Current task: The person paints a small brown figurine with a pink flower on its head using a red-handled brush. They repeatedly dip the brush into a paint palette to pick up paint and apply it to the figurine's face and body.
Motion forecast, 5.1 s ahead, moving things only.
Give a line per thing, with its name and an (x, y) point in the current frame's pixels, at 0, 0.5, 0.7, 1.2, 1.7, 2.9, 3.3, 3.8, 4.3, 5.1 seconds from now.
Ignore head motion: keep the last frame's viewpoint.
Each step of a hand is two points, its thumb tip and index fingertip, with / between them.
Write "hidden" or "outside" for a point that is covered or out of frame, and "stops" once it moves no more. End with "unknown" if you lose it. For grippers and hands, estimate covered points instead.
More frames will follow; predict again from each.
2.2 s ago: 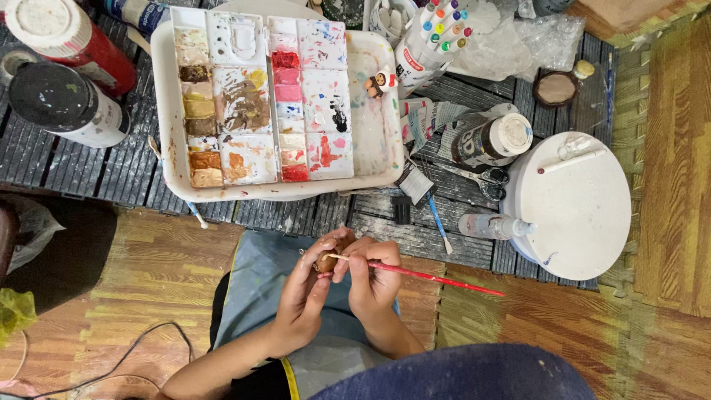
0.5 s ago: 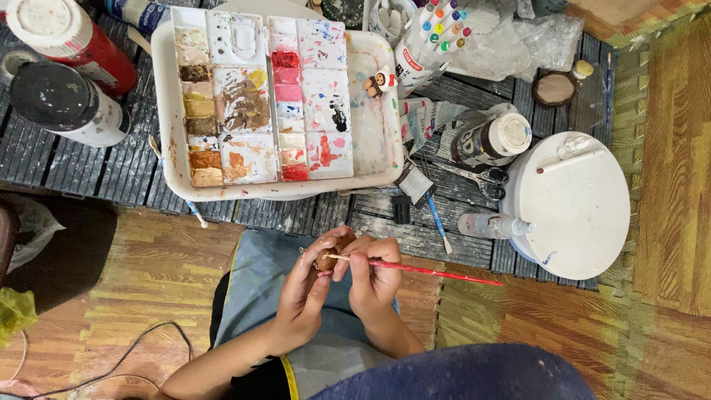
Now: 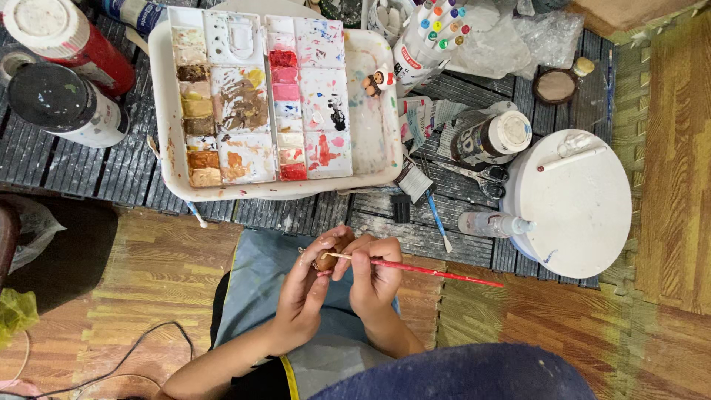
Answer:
right hand: (358, 249)/(361, 251) (354, 250)/(358, 252) (356, 250)/(360, 254) (354, 251)/(358, 253) (362, 251)/(363, 254) (357, 250)/(360, 250) (357, 251)/(361, 250) (364, 251)/(363, 254) (364, 251)/(365, 252) (380, 249)/(376, 251)

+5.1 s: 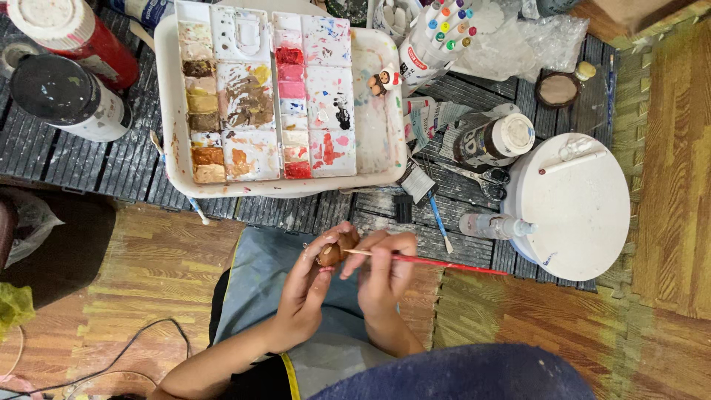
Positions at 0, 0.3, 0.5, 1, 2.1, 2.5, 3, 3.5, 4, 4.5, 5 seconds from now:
brown figurine with pink flower: (337, 249) (326, 255) (295, 261) (221, 250) (316, 280) stops
red-handled paintbrush: (425, 261) (446, 259) (439, 256) (427, 248) stops
left hand: (327, 270)/(336, 235) (300, 255)/(319, 224) (270, 248)/(289, 220) (239, 261)/(197, 220) (327, 317)/(333, 243) stops
right hand: (383, 247)/(379, 249) (406, 239)/(405, 240) (410, 228)/(403, 225) (389, 235)/(386, 235) (374, 260)/(364, 258) (374, 259)/(365, 261) (374, 261)/(362, 263) (374, 256)/(365, 258) (373, 261)/(363, 264) stops

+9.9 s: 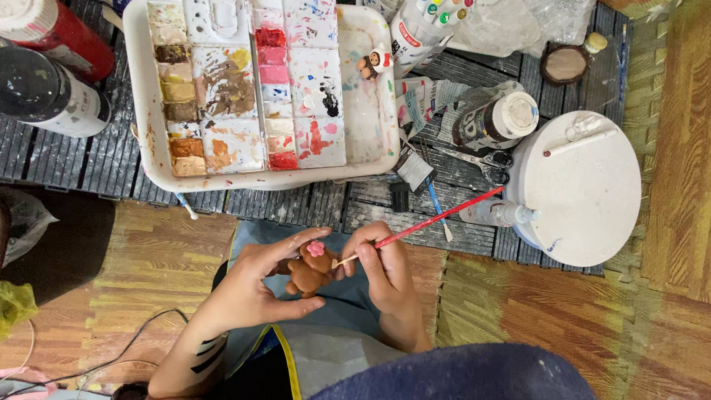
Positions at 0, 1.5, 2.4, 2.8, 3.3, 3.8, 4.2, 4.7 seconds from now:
brown figurine with pink flower: (311, 270) (98, 260) (139, 253) (209, 246) (303, 259) stops
red-handled paintbrush: (419, 227) (307, 180) (290, 175) (326, 224) (401, 281) (398, 283) (397, 282) (395, 275)
left hand: (318, 306)/(327, 229) (103, 269)/(64, 243) (144, 259)/(118, 233) (211, 255)/(189, 228) (311, 270)/(297, 244) stops
right hand: (364, 245)/(355, 249) (248, 175)/(254, 175) (241, 184)/(250, 183) (288, 222)/(289, 219) (355, 266)/(349, 260) (345, 262)/(346, 258) (344, 259)/(345, 253) (343, 257)/(344, 252)

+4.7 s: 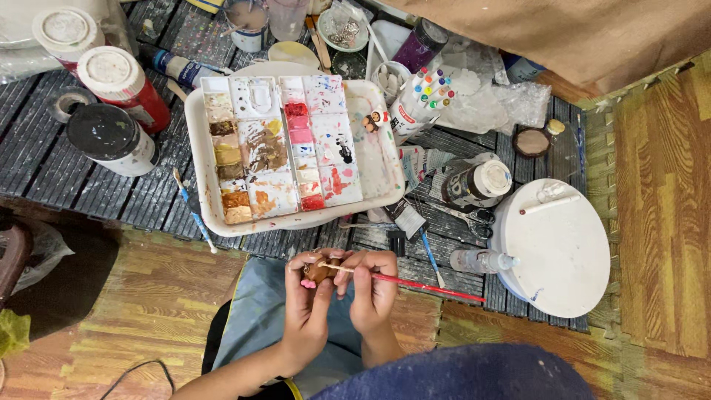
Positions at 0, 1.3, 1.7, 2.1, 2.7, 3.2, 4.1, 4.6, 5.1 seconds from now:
brown figurine with pink flower: (320, 270) (321, 273) (321, 274) (321, 274) (322, 272) (315, 264) (333, 263) (342, 273) (344, 277)
red-handled paintbrush: (402, 282) (405, 285) (406, 286) (406, 286) (406, 286) (405, 286) (409, 281) (417, 294) (419, 299)
left hand: (329, 281)/(319, 257) (331, 283)/(322, 259) (332, 283)/(322, 259) (331, 284)/(322, 259) (331, 282)/(322, 257) (316, 269)/(307, 238) (323, 276)/(331, 240) (323, 284)/(345, 258) (325, 285)/(349, 262)
right hand: (360, 266)/(360, 263) (361, 265)/(363, 263) (362, 266)/(361, 262) (362, 267)/(362, 264) (362, 266)/(363, 263) (374, 264)/(370, 259) (366, 260)/(369, 266) (363, 278)/(368, 279) (364, 282)/(368, 283)

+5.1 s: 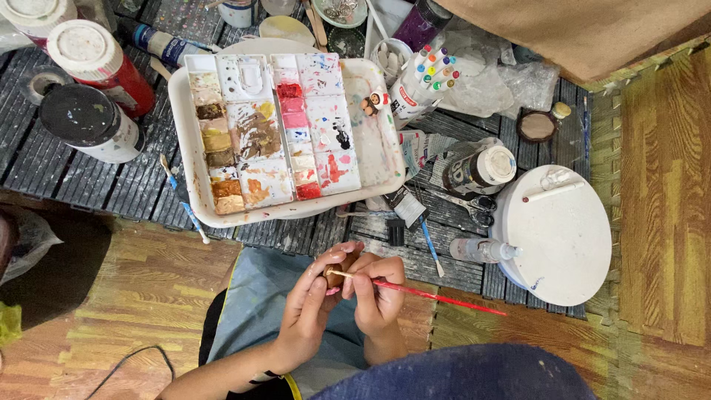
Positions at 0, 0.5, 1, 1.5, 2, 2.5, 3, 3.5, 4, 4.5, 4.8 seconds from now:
brown figurine with pink flower: (339, 270) (340, 269) (340, 271) (341, 271) (339, 270) (340, 269) (339, 269) (339, 271) (335, 266) (284, 264) (181, 278)
red-handled paintbrush: (418, 292) (420, 293) (420, 294) (420, 297) (419, 293) (420, 291) (419, 288) (419, 289) (420, 270) (448, 276) (385, 231)
left hand: (320, 280)/(344, 255) (322, 280)/(345, 256) (323, 280)/(345, 256) (323, 281)/(345, 258) (323, 279)/(344, 255) (323, 279)/(345, 256) (322, 279)/(345, 257) (324, 279)/(346, 258) (311, 271)/(333, 251) (260, 267)/(275, 246) (153, 274)/(180, 245)
right hand: (361, 275)/(364, 276) (363, 275)/(368, 274) (361, 274)/(366, 275) (360, 277)/(367, 276) (364, 274)/(366, 274) (363, 272)/(367, 271) (364, 273)/(368, 273) (364, 270)/(368, 271) (382, 264)/(377, 271) (421, 245)/(419, 237) (346, 202)/(343, 197)

